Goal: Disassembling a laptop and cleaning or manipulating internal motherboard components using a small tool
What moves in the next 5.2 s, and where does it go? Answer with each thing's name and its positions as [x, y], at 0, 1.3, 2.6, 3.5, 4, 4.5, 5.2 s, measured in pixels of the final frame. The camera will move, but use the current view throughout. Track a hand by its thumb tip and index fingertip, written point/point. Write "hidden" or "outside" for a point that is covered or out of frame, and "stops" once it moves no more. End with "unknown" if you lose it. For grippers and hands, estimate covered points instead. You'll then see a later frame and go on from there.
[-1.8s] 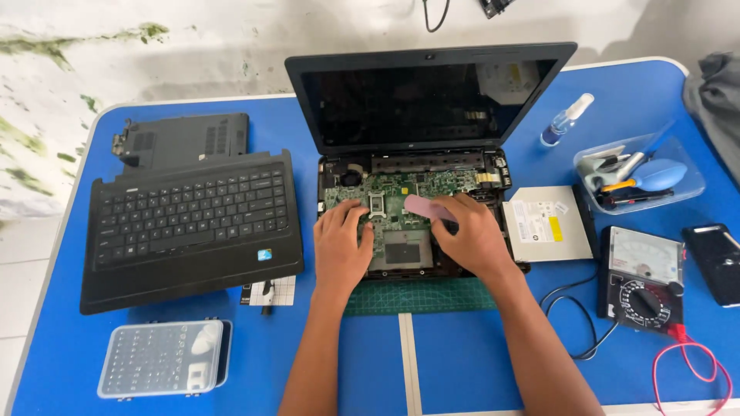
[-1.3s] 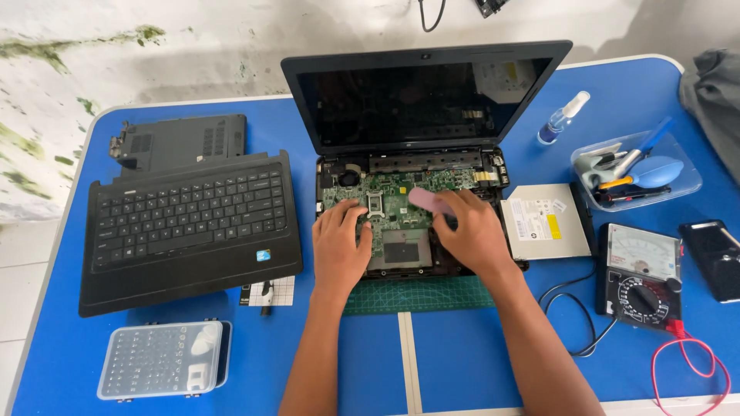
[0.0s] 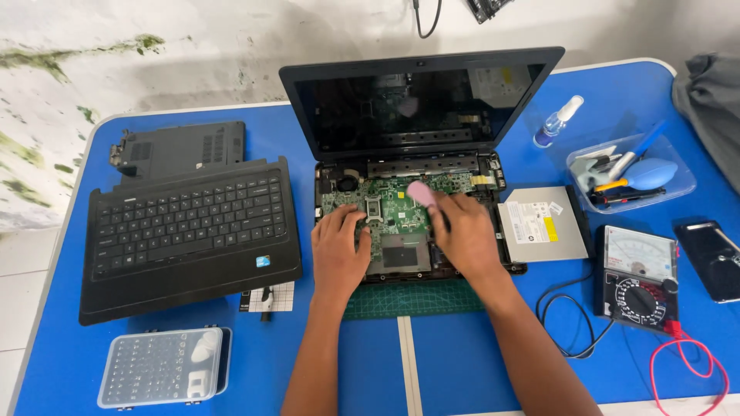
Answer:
pink cleaning brush: [430, 202] [426, 191] [415, 196] [426, 187] [420, 191] [440, 183] [440, 182]
right hand: [431, 211]/[433, 204] [444, 216]/[430, 199] [430, 218]/[427, 211] [447, 208]/[439, 200] [441, 210]/[432, 205] [454, 208]/[449, 200] [456, 205]/[449, 196]

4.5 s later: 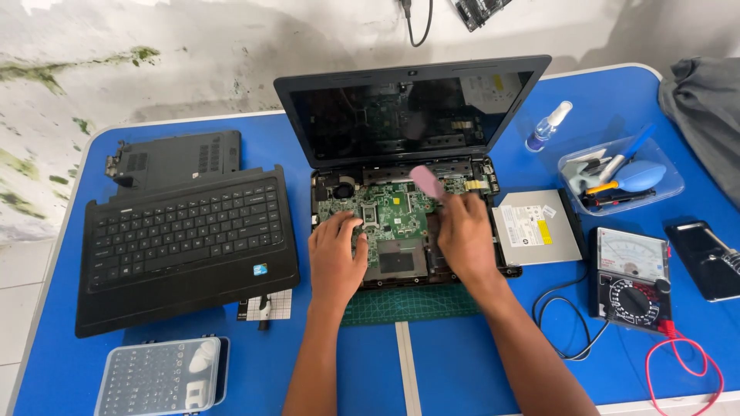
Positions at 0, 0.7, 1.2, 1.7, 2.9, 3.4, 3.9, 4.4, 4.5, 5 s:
pink cleaning brush: [434, 188] [433, 187] [407, 200] [450, 179] [445, 182] [440, 183] [449, 183] [439, 182] [435, 183] [445, 178]
right hand: [448, 213]/[443, 205] [450, 209]/[443, 201] [423, 221]/[417, 212] [463, 203]/[456, 193] [446, 214]/[447, 196] [439, 217]/[441, 196] [444, 215]/[448, 197] [455, 214]/[445, 188] [452, 216]/[447, 186] [452, 214]/[454, 192]

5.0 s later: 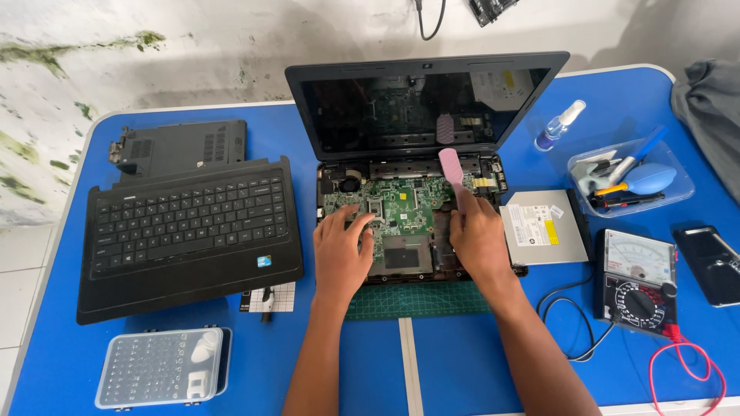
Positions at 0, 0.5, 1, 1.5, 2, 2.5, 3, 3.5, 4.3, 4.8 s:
pink cleaning brush: [454, 174] [463, 174] [471, 176] [461, 177] [436, 180] [443, 181] [434, 182] stops
right hand: [460, 211]/[463, 189] [461, 210]/[466, 197] [470, 213]/[480, 212] [453, 216]/[463, 217] [444, 219]/[450, 209] [446, 219]/[452, 211] [443, 219]/[450, 206] [441, 219]/[445, 204] [439, 214]/[443, 201] [442, 212]/[448, 199]

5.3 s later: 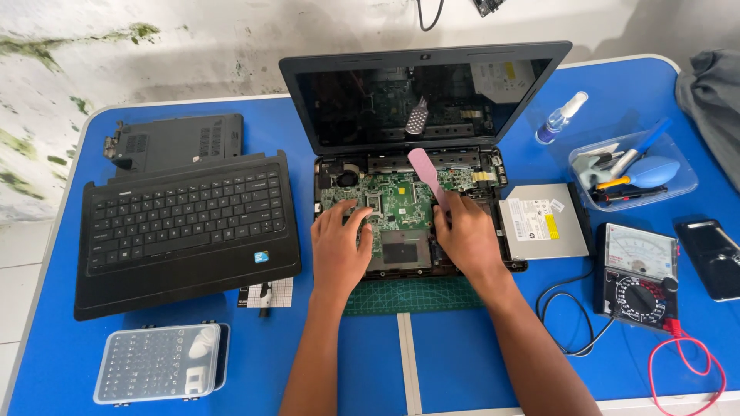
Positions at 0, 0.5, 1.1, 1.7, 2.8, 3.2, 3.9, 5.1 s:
pink cleaning brush: [428, 173] [427, 174] [426, 174] [426, 172] [426, 173] [427, 174] [411, 187] [380, 188]
left hand: [364, 226]/[369, 211] [364, 225]/[370, 212] [365, 226]/[369, 212] [364, 226]/[370, 213] [364, 226]/[371, 211] [365, 225]/[371, 211] [365, 227]/[360, 204] [344, 222]/[302, 190]
right hand: [441, 208]/[447, 195] [440, 206]/[445, 193] [440, 206]/[444, 193] [439, 207]/[442, 193] [437, 209]/[441, 194] [441, 208]/[441, 195] [433, 210]/[433, 197] [409, 205]/[399, 196]

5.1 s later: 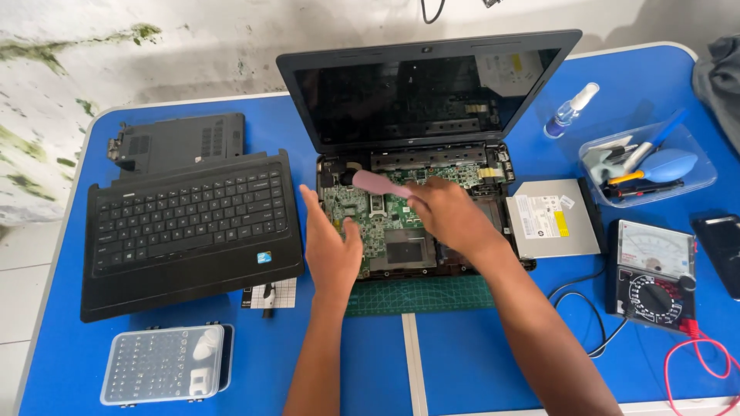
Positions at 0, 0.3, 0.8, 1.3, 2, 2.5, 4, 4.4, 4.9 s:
pink cleaning brush: [383, 186] [380, 192] [378, 208] [389, 191] [383, 198] [385, 197] [380, 201] [380, 206] [378, 218]
left hand: [346, 221]/[303, 189] [334, 222]/[299, 189] [328, 206]/[344, 197] [315, 204]/[349, 199] [315, 203]/[345, 199] [317, 205]/[332, 192] [323, 203]/[339, 191] stops
right hand: [412, 203]/[402, 194] [415, 198]/[402, 192] [413, 210]/[397, 211] [423, 203]/[409, 198] [415, 219]/[404, 215] [419, 209]/[408, 204] [415, 214]/[406, 211] [417, 211]/[410, 212] [413, 229]/[407, 233]

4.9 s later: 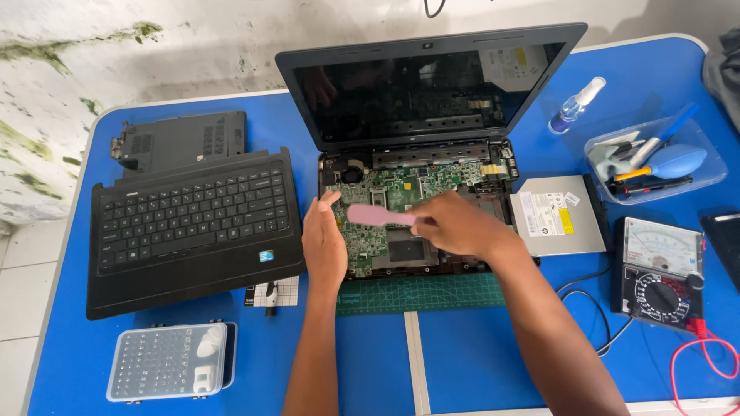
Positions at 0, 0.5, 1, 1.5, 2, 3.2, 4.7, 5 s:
pink cleaning brush: [379, 216] [384, 219] [409, 156] [398, 177] [373, 212] [370, 227] [378, 225] [378, 223]
left hand: [318, 204]/[341, 191] [317, 204]/[336, 190] [318, 205]/[333, 188] [320, 205]/[337, 192] [320, 203]/[339, 192] [328, 203]/[350, 202] stops
right hand: [414, 228]/[408, 231] [417, 231]/[414, 230] [439, 188]/[438, 182] [434, 195]/[426, 189] [410, 216]/[401, 213] [391, 226]/[378, 218] [402, 221]/[386, 211] [401, 223]/[387, 220]

